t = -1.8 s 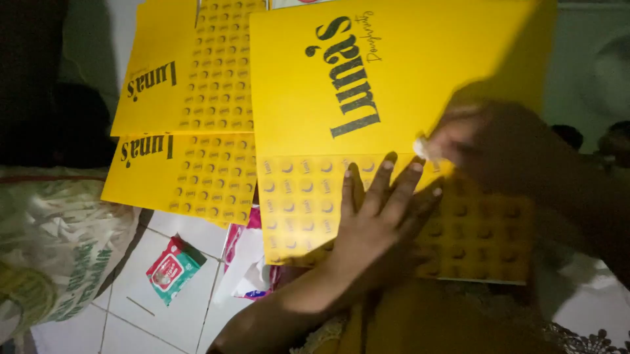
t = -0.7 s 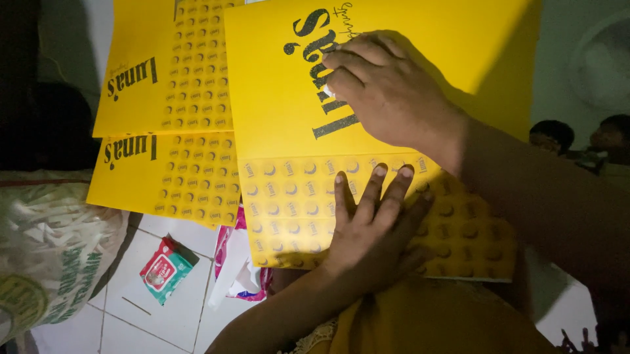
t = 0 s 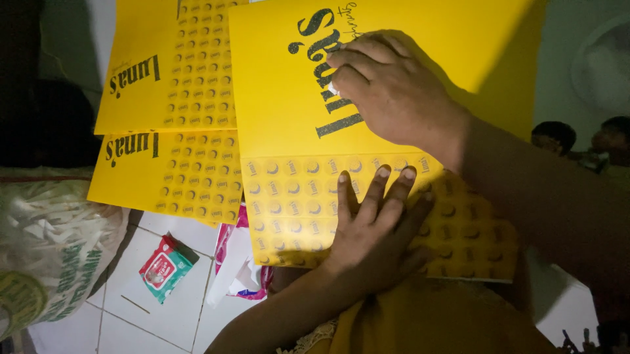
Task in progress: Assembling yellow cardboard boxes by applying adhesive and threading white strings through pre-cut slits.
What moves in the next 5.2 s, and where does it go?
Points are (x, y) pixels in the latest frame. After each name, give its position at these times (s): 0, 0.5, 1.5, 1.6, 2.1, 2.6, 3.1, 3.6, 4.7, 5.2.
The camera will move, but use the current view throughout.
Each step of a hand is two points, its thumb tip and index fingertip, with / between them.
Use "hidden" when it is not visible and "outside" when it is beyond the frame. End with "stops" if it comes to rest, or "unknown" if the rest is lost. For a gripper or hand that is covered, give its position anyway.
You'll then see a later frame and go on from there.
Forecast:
small white tissue wad: (333, 88) (334, 91) (331, 90) (332, 90) (333, 90) (333, 91) (332, 94) (336, 94) (408, 157) (396, 158)
left hand: (430, 252)/(430, 196) (444, 256)/(445, 191) (443, 252)/(443, 191) (444, 254)/(443, 190) (444, 250)/(444, 188) (444, 250)/(446, 189) (440, 251)/(443, 193) stops
right hand: (349, 89)/(339, 82) (348, 95)/(339, 84) (350, 92)/(339, 82) (351, 93)/(340, 86) (341, 92)/(341, 84) (340, 91)/(341, 86) (344, 89)/(340, 90) (347, 93)/(342, 88) (429, 157)/(424, 161) (409, 160)/(416, 166)

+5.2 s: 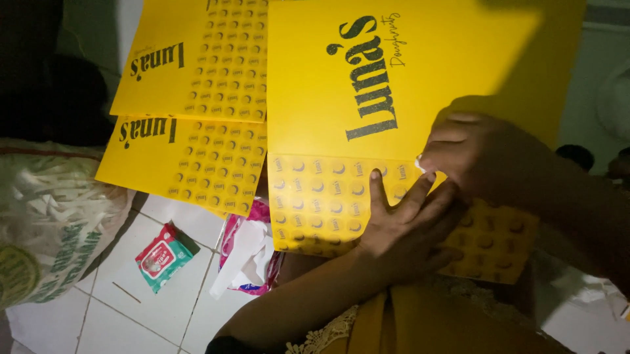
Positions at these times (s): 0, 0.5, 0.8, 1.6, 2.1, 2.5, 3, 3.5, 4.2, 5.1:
small white tissue wad: (420, 163) (398, 162) (432, 164) (416, 161) (415, 161) (391, 161) (339, 155) (298, 154) (301, 133) (424, 173)
left hand: (455, 257)/(465, 203) (457, 257)/(467, 200) (461, 261)/(472, 200) (456, 254)/(469, 203) (454, 255)/(468, 203) (459, 251)/(461, 204) (458, 255)/(461, 208) (457, 251)/(454, 210) (456, 251)/(464, 200) (452, 260)/(461, 209)
right hand: (433, 166)/(439, 173) (412, 164)/(409, 167) (458, 173)/(460, 175) (425, 153)/(447, 175) (431, 156)/(447, 173) (388, 163)/(403, 168) (357, 153)/(344, 162) (313, 151)/(304, 160) (303, 141)/(297, 122) (449, 178)/(439, 173)

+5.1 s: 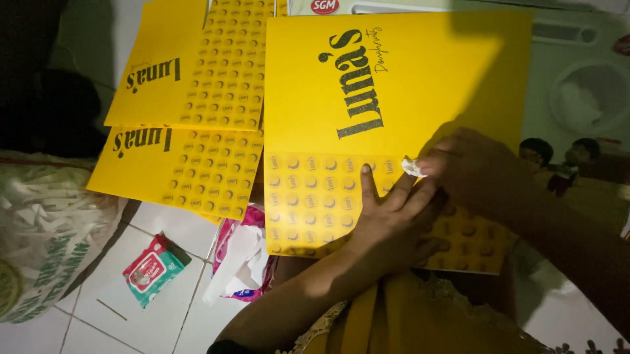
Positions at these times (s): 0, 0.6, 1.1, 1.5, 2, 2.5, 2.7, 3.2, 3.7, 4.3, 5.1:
flat yellow Luna's cardboard box: (394, 142) (394, 143) (397, 138) (398, 140) (399, 139) (399, 141) (396, 142) (398, 143) (403, 142) stops
small white tissue wad: (412, 167) (405, 166) (367, 163) (368, 162) (432, 163) (430, 164) (429, 164) (437, 170) (429, 170) (358, 166) (268, 161)
left hand: (443, 247)/(448, 198) (442, 247)/(449, 194) (442, 231)/(446, 189) (444, 241)/(447, 196) (444, 246)/(453, 194) (446, 249)/(446, 190) (443, 252)/(444, 189) (430, 246)/(435, 197) (438, 241)/(439, 197) (426, 236)/(438, 192) (429, 234)/(440, 206)
right hand: (435, 171)/(427, 166) (420, 166)/(418, 163) (374, 158)/(385, 168) (378, 160)/(369, 161) (447, 167)/(449, 166) (442, 164)/(442, 167) (452, 168)/(443, 169) (455, 177)/(445, 180) (455, 164)/(436, 171) (372, 156)/(366, 170) (275, 156)/(285, 157)

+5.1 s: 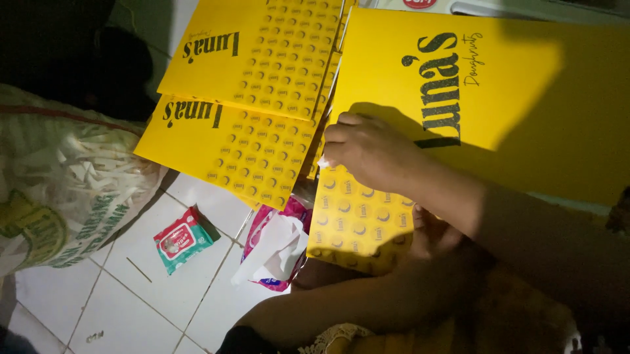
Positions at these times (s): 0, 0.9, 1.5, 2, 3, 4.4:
flat yellow Luna's cardboard box: (472, 162) (477, 170) (468, 164) (466, 161) (459, 163) (465, 170)
small white tissue wad: (324, 162) (341, 168) (502, 192) (525, 186) (412, 175) (428, 184)
left hand: (480, 265)/(499, 238) (481, 261)/(493, 234) (482, 274)/(504, 233) (484, 280)/(502, 232) (473, 287)/(490, 235) (480, 259)/(497, 232)
right hand: (332, 158)/(342, 161) (351, 164)/(360, 168) (542, 210)/(533, 213) (544, 194)/(539, 188) (429, 170)/(420, 174) (438, 185)/(437, 185)

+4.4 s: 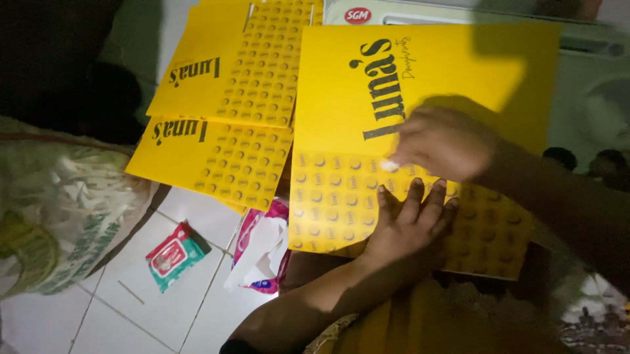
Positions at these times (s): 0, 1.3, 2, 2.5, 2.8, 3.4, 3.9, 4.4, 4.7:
flat yellow Luna's cardboard box: (419, 149) (414, 151) (414, 153) (415, 156) (412, 173) (410, 199) (443, 229) (437, 229) (438, 220)
small white tissue wad: (390, 165) (432, 175) (468, 153) hidden hidden hidden hidden hidden hidden
left hand: (443, 227)/(453, 200) (439, 229)/(448, 196) (446, 241)/(449, 184) (300, 173)/(267, 151) (299, 191)/(281, 174) (278, 234)/(267, 217) (257, 239)/(255, 230) (253, 234)/(250, 229) (256, 231)/(252, 218)
right hand: (397, 164)/(398, 165) (442, 175)/(443, 174) (478, 140)/(470, 136) (623, 221)/(615, 221) (545, 218)/(545, 204) (527, 242)/(525, 209) (586, 341)/(629, 306) (606, 342)/outside (598, 314)/outside

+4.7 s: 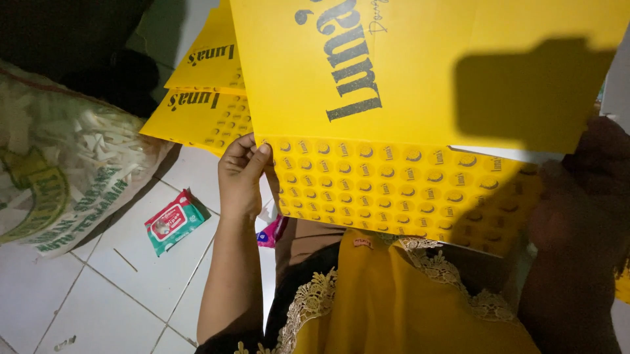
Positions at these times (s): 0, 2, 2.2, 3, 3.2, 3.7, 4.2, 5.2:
flat yellow Luna's cardboard box: (415, 108) (385, 104) (385, 102) (357, 102) (322, 124) (201, 110) (212, 116) (222, 113)
left hand: (266, 147)/(264, 137) (236, 150)/(243, 149) (226, 151)/(238, 150) (266, 159)/(260, 142) (252, 163)/(245, 151) (213, 161)/(200, 159) (221, 139)/(193, 161) (228, 148)/(196, 154)

